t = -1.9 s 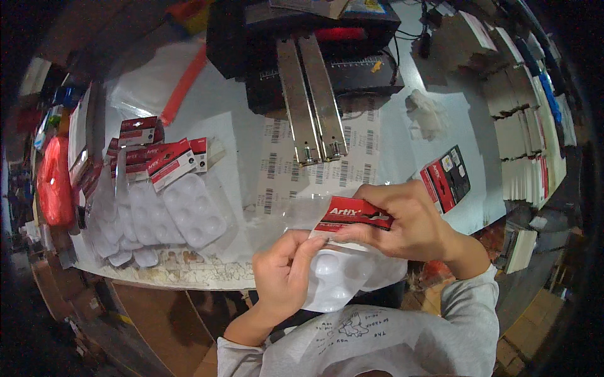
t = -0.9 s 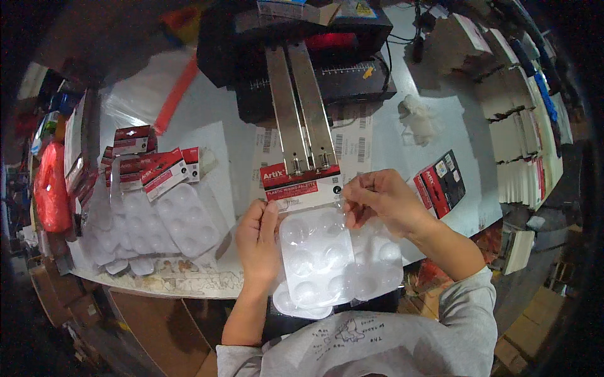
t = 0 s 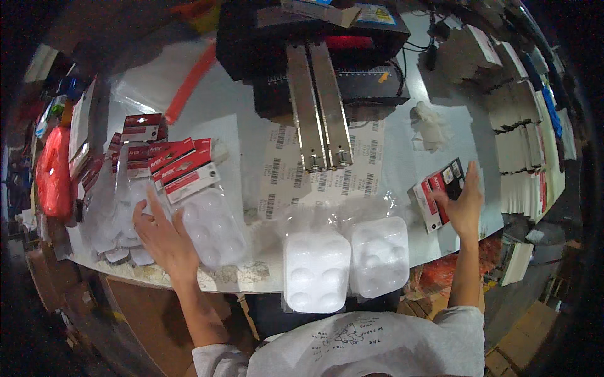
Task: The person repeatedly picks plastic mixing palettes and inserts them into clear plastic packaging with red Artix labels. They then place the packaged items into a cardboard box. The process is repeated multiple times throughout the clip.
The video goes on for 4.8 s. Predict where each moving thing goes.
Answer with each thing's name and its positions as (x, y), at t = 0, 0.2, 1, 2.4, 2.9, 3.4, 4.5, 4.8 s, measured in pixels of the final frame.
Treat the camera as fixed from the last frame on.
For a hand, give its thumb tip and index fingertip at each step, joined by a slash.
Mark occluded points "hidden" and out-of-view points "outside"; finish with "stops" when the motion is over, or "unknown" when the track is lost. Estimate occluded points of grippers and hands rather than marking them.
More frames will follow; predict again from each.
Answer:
red Artix header card: (440, 191) (438, 193) (364, 221) (307, 158) (305, 158) (170, 201) stops
bagged white mixing palette: (317, 270) (317, 270) (333, 284) (321, 230) (315, 231) (206, 244) stops
red Artix header card: hidden hidden hidden hidden (449, 194) (439, 189) (356, 231) (334, 213)
bagged white mixing palette: hidden hidden hidden (311, 289) (311, 289) (318, 270) (340, 286) (326, 280)
left hand: (185, 204)/(176, 198) (282, 243)/(262, 232) (318, 253)/(321, 240) (281, 182)/(283, 199) (263, 183)/(269, 190) (296, 236)/(282, 229) (326, 249)/(329, 247) (300, 237)/(307, 241)
right hand: (437, 185)/(464, 161) (427, 198)/(462, 175) (364, 240)/(371, 210) (357, 176)/(351, 182) (383, 171)/(374, 170) (411, 202)/(450, 176) (350, 249)/(357, 221) (369, 229)/(376, 214)

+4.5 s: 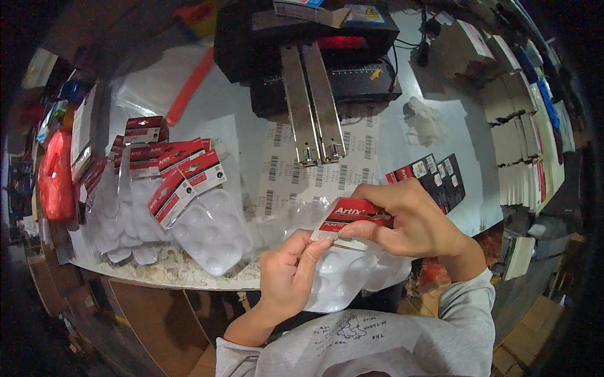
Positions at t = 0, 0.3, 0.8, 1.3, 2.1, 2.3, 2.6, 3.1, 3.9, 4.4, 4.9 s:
red Artix header card: (351, 221) (330, 204) (313, 178) (277, 161) (237, 176) stops
bagged white mixing palette: (338, 278) (325, 272) (324, 249) (296, 233) (250, 232) stops
red Artix header card: hidden hidden hidden hidden (413, 185) (412, 197) (389, 245) (358, 213) (325, 202) (306, 152) (196, 179)
bagged white mixing palette: hidden hidden hidden (317, 275) (326, 270) (328, 264) (342, 280) (335, 279) (324, 269) (322, 220) (223, 235)
left hand: (323, 241)/(326, 240) (297, 229)/(304, 234) (280, 197)/(285, 207) (240, 189)/(244, 183) (339, 217)/(330, 216) (291, 221)/(295, 220) (324, 247)/(335, 238) (319, 243)/(325, 241) (283, 229)/(292, 238) (280, 177)/(283, 192) (204, 209)/(190, 188)
right hand: (346, 239)/(352, 212) (364, 220)/(372, 206) (353, 192)/(351, 203) (400, 159)/(393, 155) (390, 206)/(433, 173) (395, 205)/(427, 177) (400, 222)/(395, 198) (347, 235)/(354, 203) (366, 227)/(365, 238) (353, 165)/(349, 174) (411, 198)/(440, 168)

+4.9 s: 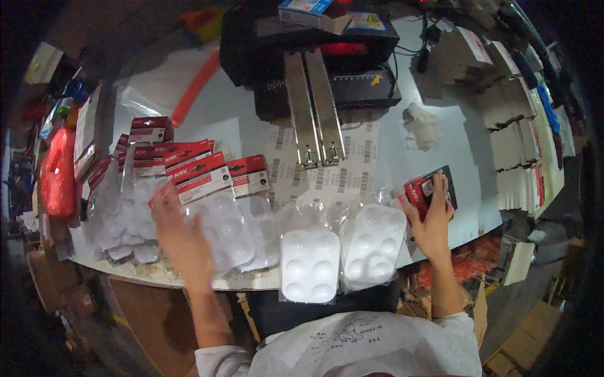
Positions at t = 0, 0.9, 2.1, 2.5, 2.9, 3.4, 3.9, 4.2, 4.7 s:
bagged white mixing palette: (225, 233) (197, 221) (197, 221) (197, 221) (197, 221) (197, 221) hidden hidden hidden
red Artix header card: (427, 191) (426, 202) (330, 213) (310, 181) (305, 159) (204, 184) stops
bagged white mixing palette: (311, 266) (309, 264) (322, 268) (319, 251) (320, 226) (220, 235) stops
red Artix header card: hidden hidden hidden hidden (433, 194) (434, 196) (436, 197) (454, 200) (355, 224)
bagged white mixing palette: hidden hidden hidden hidden (370, 246) (370, 246) (363, 250) (335, 287) (338, 275)
left hand: (207, 209)/(193, 188) (293, 234)/(277, 230) (300, 230)/(303, 234) (280, 197)/(286, 208) (279, 183)/(287, 187) (339, 221)/(320, 206) (323, 219)/(323, 214) (319, 238)/(330, 235) (325, 245)/(332, 245)
right hand: (409, 202)/(438, 172) (420, 212)/(439, 197) (357, 209)/(362, 196) (351, 190)/(348, 200) (359, 169)/(359, 169) (398, 215)/(451, 188) (404, 212)/(448, 195) (436, 203)/(455, 182) (352, 234)/(360, 217)

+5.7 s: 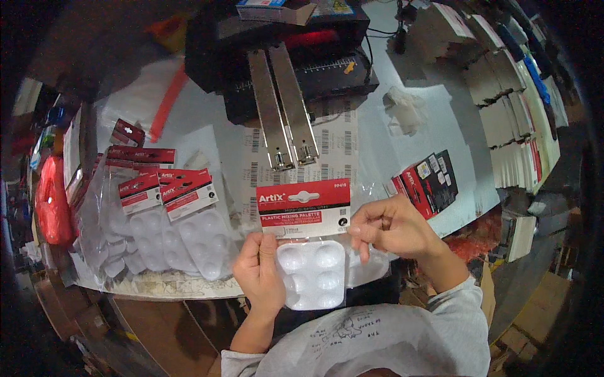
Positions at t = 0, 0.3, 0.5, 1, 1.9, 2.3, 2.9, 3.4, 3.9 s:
red Artix header card: (304, 207) (291, 180) (291, 181) (284, 158) (221, 180) stops
bagged white mixing palette: (311, 274) (309, 245) (308, 245) (304, 223) (231, 232) stops
red Artix header card: hidden hidden hidden (421, 180) (417, 190) (310, 208) (323, 229) (295, 204) (287, 182)
bagged white mixing palette: hidden hidden hidden (300, 281) (295, 263) (316, 275) (321, 274) (304, 266) (304, 244)
left hand: (267, 234)/(277, 236) (264, 198)/(275, 206) (264, 201)/(274, 210) (259, 180)/(267, 192) (272, 239)/(261, 236) (300, 246)/(308, 241) (303, 243)/(303, 245) (263, 232)/(273, 233) (262, 200)/(270, 209)
right hand: (351, 228)/(353, 239) (334, 186)/(332, 198) (337, 189)/(337, 200) (332, 165)/(330, 174) (413, 193)/(431, 173) (316, 228)/(332, 192) (324, 233)/(331, 218) (342, 227)/(343, 241) (337, 189)/(333, 204)

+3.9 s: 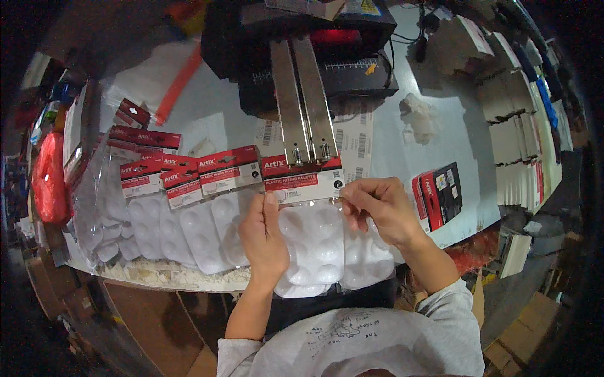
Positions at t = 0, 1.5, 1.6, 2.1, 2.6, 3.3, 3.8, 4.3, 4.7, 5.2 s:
red Artix header card: (302, 180) (153, 188) (153, 188) (153, 188) (153, 188) (153, 188) (153, 188) hidden hidden hidden
bagged white mixing palette: (311, 245) (177, 236) (177, 236) (177, 236) (177, 236) (177, 236) hidden hidden hidden hidden
red Artix header card: (439, 195) (437, 192) (436, 193) (327, 229) (335, 223) (297, 153) (193, 186) stops
bagged white mixing palette: hidden (302, 260) (304, 261) (323, 281) (324, 275) (316, 222) (211, 239) stops
bagged white mixing palette: hidden hidden hidden hidden hidden (305, 278) (305, 278) (296, 263) (308, 274) (335, 288)
left hand: (270, 196)/(276, 206) (255, 235)/(238, 226) (272, 234)/(258, 230) (305, 250)/(307, 250) (299, 241)/(299, 245) (268, 175)/(275, 184) (192, 217)/(183, 212) (270, 237)/(266, 239) (280, 241)/(284, 227) (323, 250)/(330, 240)
right hand: (348, 192)/(342, 206) (408, 202)/(453, 185) (410, 202)/(449, 185) (328, 237)/(336, 209) (334, 228)/(343, 208) (345, 162)/(342, 174) (415, 193)/(452, 165) (404, 209)/(457, 190) (405, 203)/(444, 183) (414, 213)/(427, 184)

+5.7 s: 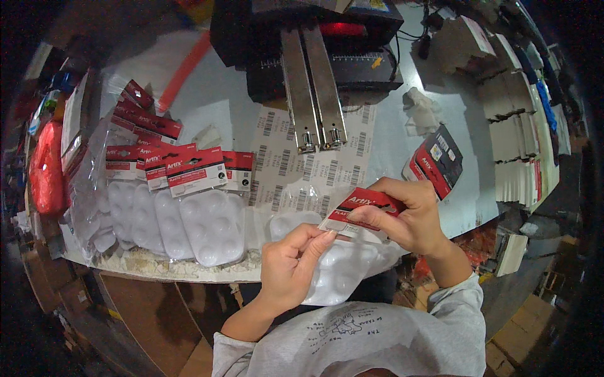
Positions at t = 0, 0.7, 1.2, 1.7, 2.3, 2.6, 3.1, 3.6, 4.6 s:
red Artix header card: (361, 214) (348, 196) (318, 189) (303, 136) (189, 165) (216, 161) stops
bagged white mixing palette: (338, 271) (341, 261) (322, 258) (322, 202) (214, 220) (244, 220) stops
bagged white mixing palette: hidden hidden hidden (305, 262) (305, 262) (313, 243) (326, 244) (349, 264) (330, 265)
crumpled white cloth: (421, 111) (421, 111) (421, 111) (421, 111) (421, 111) (421, 111) (421, 111) (421, 111) (414, 101)
left hand: (327, 235)/(328, 237) (304, 223)/(307, 226) (276, 206)/(286, 212) (272, 166)/(279, 178) (171, 199)/(154, 183) (337, 218)/(316, 207) (334, 214)/(326, 213) (320, 221)/(324, 213) (314, 227)/(320, 220)
right hand: (354, 219)/(362, 204) (357, 207)/(366, 188) (360, 209)/(355, 217) (350, 152)/(347, 162) (467, 162)/(453, 159) (442, 168)/(450, 146) (407, 197)/(446, 149) (405, 194)/(445, 151) (420, 103)/(412, 91)

